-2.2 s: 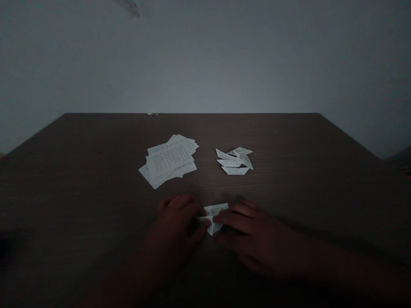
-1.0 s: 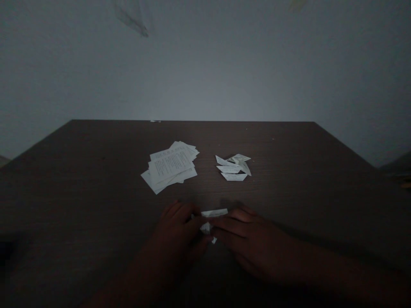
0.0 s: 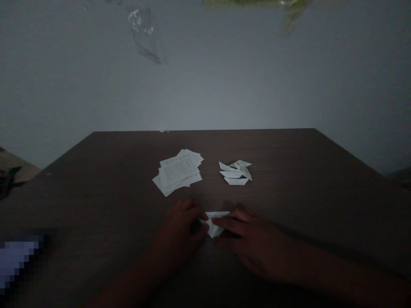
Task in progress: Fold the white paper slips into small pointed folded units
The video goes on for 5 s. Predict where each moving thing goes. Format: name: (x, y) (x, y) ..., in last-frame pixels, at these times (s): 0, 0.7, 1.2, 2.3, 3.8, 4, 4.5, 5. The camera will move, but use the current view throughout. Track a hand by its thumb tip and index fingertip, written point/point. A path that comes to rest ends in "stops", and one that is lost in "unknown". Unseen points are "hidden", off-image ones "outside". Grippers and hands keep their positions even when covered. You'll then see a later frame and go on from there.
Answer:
folded white paper slip: (215, 223) (215, 220) (217, 231) (216, 232) (217, 230) (218, 230) (211, 218) (211, 219)
left hand: (198, 224)/(203, 222) (203, 225)/(210, 229) (197, 227)/(221, 225) (201, 247)/(220, 233) (205, 234)/(218, 237) (210, 228)/(214, 233) (205, 216)/(206, 219) (205, 218)/(208, 214)
right hand: (230, 250)/(214, 244) (226, 252)/(213, 244) (233, 240)/(215, 231) (224, 243)/(213, 233) (222, 233)/(218, 233) (221, 226)/(223, 226) (218, 244)/(211, 230) (219, 244)/(209, 224)

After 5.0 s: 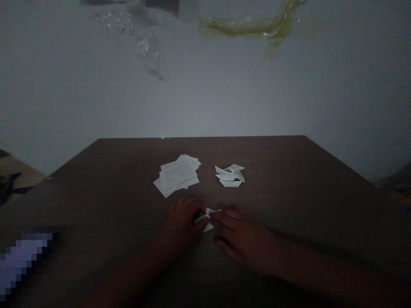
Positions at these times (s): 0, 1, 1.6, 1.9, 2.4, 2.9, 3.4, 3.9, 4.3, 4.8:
left hand: (202, 219)/(205, 215) (194, 223)/(205, 213) (198, 220)/(197, 223) (197, 223)/(194, 231) (195, 230)/(197, 230) (197, 228)/(206, 218) (195, 221)/(208, 222) (192, 222)/(209, 220) (194, 224)/(208, 219) (196, 225)/(204, 221)
right hand: (215, 243)/(206, 224) (215, 238)/(204, 224) (215, 238)/(204, 224) (215, 239)/(205, 224) (215, 237)/(204, 224) (216, 237)/(204, 223) (217, 242)/(202, 227) (215, 246)/(199, 228) (214, 252)/(196, 236) (217, 241)/(206, 220)

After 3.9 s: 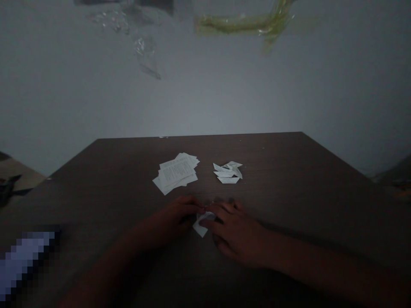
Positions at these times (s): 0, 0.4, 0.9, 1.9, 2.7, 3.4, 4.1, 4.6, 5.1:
folded white paper slip: (203, 222) (205, 220) (207, 219) (208, 229) (213, 214) (213, 212) (209, 207) stops
left hand: (191, 219)/(208, 217) (193, 220)/(207, 216) (195, 221)/(203, 217) (199, 226)/(208, 216) (205, 229)/(210, 217) (204, 218)/(205, 225) (199, 214)/(201, 214) (198, 215)/(206, 213) (198, 217)/(207, 211)
right hand: (214, 242)/(198, 225) (213, 247)/(195, 232) (216, 236)/(205, 216) (217, 219)/(216, 215) (220, 220)/(217, 222) (217, 213)/(220, 218) (215, 233)/(204, 218) (215, 233)/(204, 216) (214, 242)/(207, 218)

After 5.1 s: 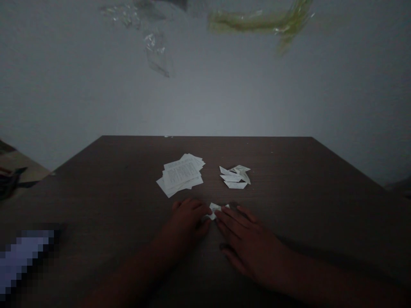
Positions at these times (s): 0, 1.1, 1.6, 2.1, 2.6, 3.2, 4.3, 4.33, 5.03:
folded white paper slip: (215, 210) (212, 211) (214, 211) (215, 209) (219, 219) (223, 213) (220, 212) (218, 210) (224, 211)
left hand: (202, 222)/(212, 216) (200, 227)/(208, 226) (202, 234)/(211, 230) (202, 236)/(211, 232) (201, 222)/(214, 213) (203, 220)/(212, 214) (203, 219)/(209, 214) (203, 218)/(208, 213) (211, 215)/(214, 210)
right hand: (219, 251)/(212, 223) (219, 251)/(212, 218) (218, 250)/(213, 217) (227, 226)/(226, 208) (226, 220)/(220, 212) (226, 218)/(219, 211) (227, 216)/(222, 210) (228, 215)/(223, 209) (221, 213)/(222, 212)

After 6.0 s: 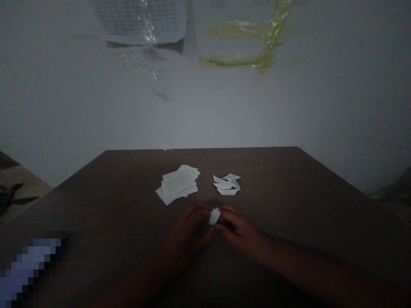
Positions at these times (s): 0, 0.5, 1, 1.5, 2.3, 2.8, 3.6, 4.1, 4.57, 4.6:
folded white paper slip: (215, 216) (214, 217) (213, 218) (213, 219) (226, 226) (222, 228) (218, 224) (215, 220) stops
left hand: (208, 228)/(215, 219) (207, 230)/(212, 219) (208, 232)/(211, 219) (208, 230)/(209, 220) (213, 237)/(220, 223) (211, 235)/(221, 221) (203, 232)/(215, 213) (203, 230)/(211, 209) (204, 228)/(215, 214) (204, 228)/(216, 214)
right hand: (213, 225)/(210, 229) (214, 226)/(208, 222) (214, 226)/(209, 225) (213, 227)/(208, 226) (220, 227)/(214, 219) (222, 226)/(220, 227) (222, 222)/(218, 222) (219, 219)/(214, 217) (221, 217)/(218, 219) (221, 217)/(218, 220)

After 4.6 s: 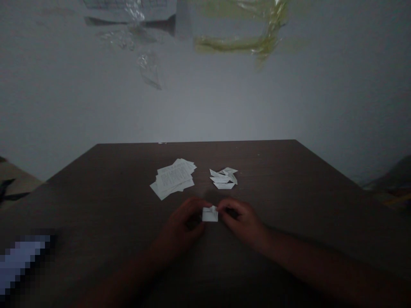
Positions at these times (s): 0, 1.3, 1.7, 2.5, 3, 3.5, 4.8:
folded white paper slip: (210, 214) (211, 212) (214, 215) (214, 230) (214, 230) (216, 237) (212, 222)
left hand: (200, 223)/(212, 209) (203, 215)/(204, 216) (206, 222)/(209, 221) (207, 227)/(212, 223) (208, 230)/(213, 232) (208, 235)/(215, 239) (204, 225)/(211, 227)
right hand: (217, 212)/(214, 214) (212, 215)/(210, 208) (212, 213)/(217, 212) (213, 225)/(217, 221) (210, 228)/(215, 227) (208, 230)/(218, 232) (210, 222)/(215, 226)

